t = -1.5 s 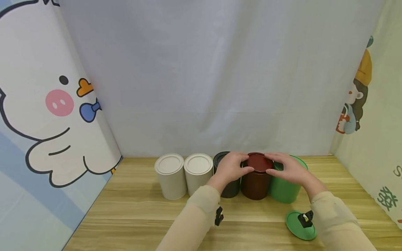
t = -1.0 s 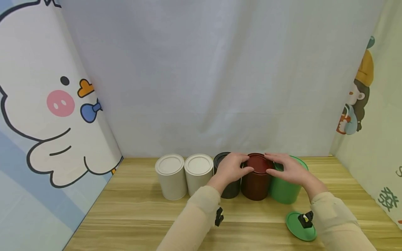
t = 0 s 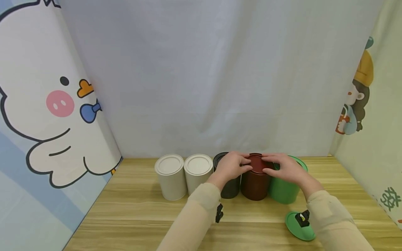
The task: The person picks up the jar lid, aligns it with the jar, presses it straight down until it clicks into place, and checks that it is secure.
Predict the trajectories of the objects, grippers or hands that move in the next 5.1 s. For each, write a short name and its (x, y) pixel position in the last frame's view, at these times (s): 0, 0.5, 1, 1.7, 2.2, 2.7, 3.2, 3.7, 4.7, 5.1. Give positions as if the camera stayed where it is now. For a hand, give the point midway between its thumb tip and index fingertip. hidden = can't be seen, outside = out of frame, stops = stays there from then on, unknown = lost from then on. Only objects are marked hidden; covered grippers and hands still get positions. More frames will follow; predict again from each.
right hand: (256, 162) (256, 163) (256, 163) (256, 162) (256, 162) (256, 162) (256, 162) (257, 162) (267, 170) (276, 179)

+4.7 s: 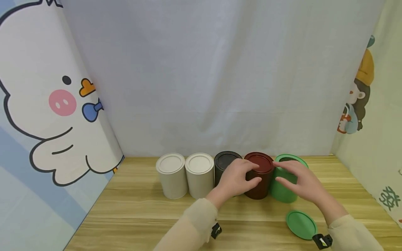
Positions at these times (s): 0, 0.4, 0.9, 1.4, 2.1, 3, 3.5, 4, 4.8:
green jar lid: (301, 225) (301, 225) (301, 225) (301, 225) (302, 225) (296, 227) (286, 228) (279, 229) (277, 229)
left hand: (254, 170) (258, 183) (261, 204) (264, 214) (268, 221) unknown
right hand: (268, 169) (276, 178) (288, 195) (294, 209) (296, 219) (290, 221) (281, 223) (275, 223) (272, 223)

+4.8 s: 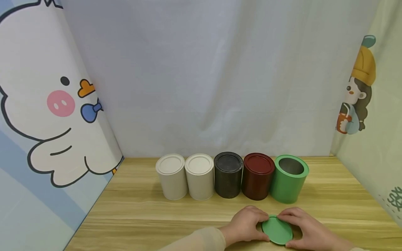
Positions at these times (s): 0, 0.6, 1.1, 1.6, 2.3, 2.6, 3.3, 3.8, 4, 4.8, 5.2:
green jar lid: (277, 230) (278, 229) (280, 223) (282, 216) (283, 197) (285, 189) (290, 172) (290, 167) stops
left hand: (264, 222) (263, 220) (264, 214) (266, 206) (266, 189) (269, 181) (275, 167) (275, 166) (274, 170) (276, 170) (277, 173)
right hand: (272, 224) (273, 223) (276, 218) (277, 211) (280, 195) (282, 188) (286, 172) (287, 168) (287, 167) (286, 164) (288, 162)

